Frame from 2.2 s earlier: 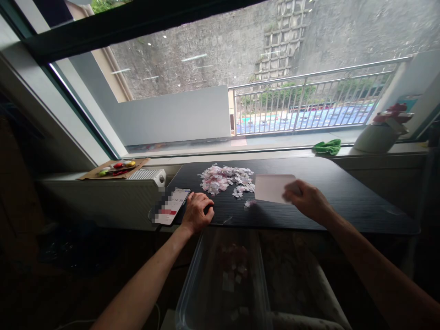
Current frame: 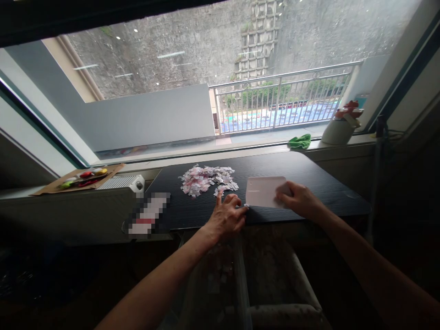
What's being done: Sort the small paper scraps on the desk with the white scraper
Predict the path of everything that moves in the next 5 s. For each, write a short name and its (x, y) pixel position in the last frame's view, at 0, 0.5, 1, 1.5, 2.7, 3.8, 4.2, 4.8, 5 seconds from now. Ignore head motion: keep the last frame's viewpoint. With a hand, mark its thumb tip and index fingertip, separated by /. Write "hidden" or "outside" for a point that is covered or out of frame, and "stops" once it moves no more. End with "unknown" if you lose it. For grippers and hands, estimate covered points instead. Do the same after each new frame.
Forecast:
white plastic scraper: (265, 192) (280, 198) (288, 201) (290, 191) (292, 205) (247, 204) (247, 207) (243, 211) (245, 204)
small white paper scrap: (247, 206) (261, 213) (268, 212) (268, 212) (270, 223) hidden hidden hidden hidden
left hand: (244, 216)/(249, 211) (219, 207)/(224, 201) (201, 206)/(203, 202) stops
right hand: (277, 194)/(278, 195) (295, 200)/(294, 199) (299, 203)/(299, 199) (299, 196)/(299, 192) (303, 208)/(302, 204) (257, 207)/(258, 205) (256, 210)/(257, 207) (254, 214)/(254, 211) (254, 209)/(255, 206)

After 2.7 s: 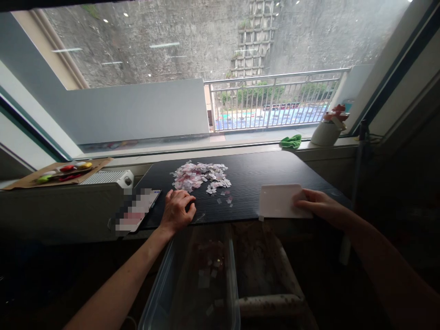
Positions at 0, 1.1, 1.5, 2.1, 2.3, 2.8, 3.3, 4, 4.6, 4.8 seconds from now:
white plastic scraper: (283, 202) (239, 200) (239, 203) (235, 208) (238, 201) (225, 207) (246, 185) (232, 205) (226, 206) (240, 183)
right hand: (292, 205)/(292, 201) (249, 203)/(250, 201) (248, 206)/(249, 204) (246, 210)/(246, 207) (246, 205)/(247, 203) (234, 211)/(236, 208) (252, 189)/(254, 188) (241, 206)/(241, 204) (236, 208)/(235, 205) (246, 189)/(246, 188)

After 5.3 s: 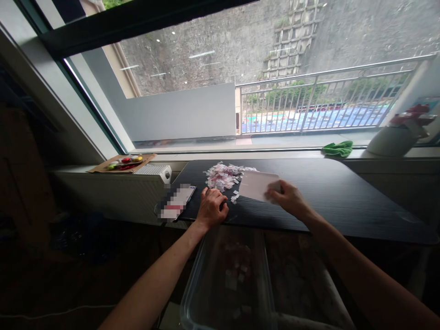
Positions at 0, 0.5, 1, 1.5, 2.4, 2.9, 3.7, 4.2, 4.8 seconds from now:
white plastic scraper: (259, 186) (266, 188) (273, 189) (277, 189) (273, 192) (283, 193) (282, 192) (295, 196) (287, 196)
small white paper scrap: hidden hidden hidden hidden hidden (256, 204) (260, 204) (272, 208) (259, 212)
left hand: (225, 204)/(228, 202) (230, 209)/(235, 202) (231, 210)/(235, 202) (243, 216)/(248, 210) (244, 216)/(245, 208) (245, 212)/(249, 205) (257, 215)/(261, 207) (250, 208)/(252, 202) (235, 204)/(240, 203)

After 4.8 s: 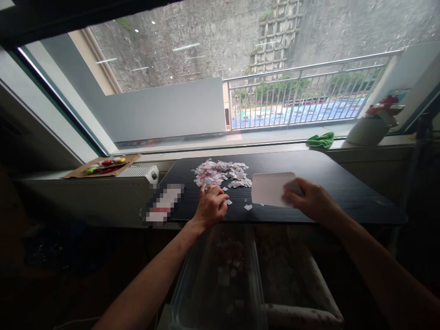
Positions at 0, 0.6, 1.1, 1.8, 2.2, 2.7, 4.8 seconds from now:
white plastic scraper: (274, 189) (290, 192) (291, 196) (295, 206) (296, 204) (297, 206) (298, 195)
small white paper scrap: (248, 207) (266, 206) (270, 211) (272, 221) hidden hidden hidden
small white paper scrap: hidden (229, 202) (229, 202) (229, 202) (229, 202) (229, 202) (277, 212)
right hand: (284, 194)/(287, 195) (300, 196)/(298, 194) (302, 201)/(302, 196) (306, 209)/(303, 203) (308, 210)/(308, 203) (308, 210)/(308, 205) (312, 199)/(310, 195)

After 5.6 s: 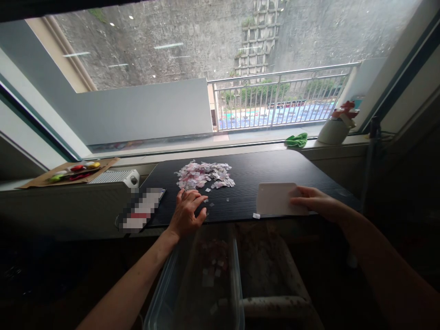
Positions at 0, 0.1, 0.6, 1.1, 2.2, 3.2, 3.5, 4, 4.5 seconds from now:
white plastic scraper: (278, 199) (278, 198) (274, 195) (231, 195) (234, 194) (231, 195) (228, 200) stops
right hand: (287, 202)/(286, 197) (286, 201)/(285, 196) (285, 197)/(283, 192) (239, 197)/(242, 196) (243, 197)/(244, 194) (239, 199)/(240, 195) (235, 203)/(236, 199) (237, 206)/(237, 201) (236, 207)/(236, 202)

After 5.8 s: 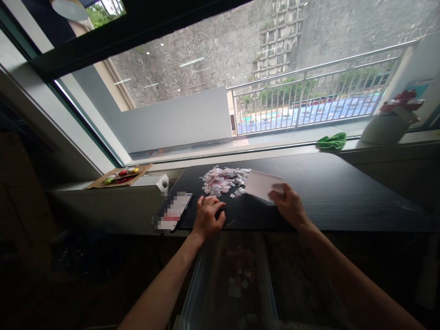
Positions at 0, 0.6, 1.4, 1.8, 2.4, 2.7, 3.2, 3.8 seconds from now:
white plastic scraper: (264, 186) (266, 187) (265, 193) (265, 195) (262, 200) (266, 207) (270, 207) (266, 203)
right hand: (272, 193)/(273, 190) (278, 191)/(276, 189) (279, 194)/(276, 192) (280, 196)/(277, 196) (275, 201)/(272, 199) (284, 206)/(281, 204) (281, 211)/(283, 210) (279, 207)/(279, 205)

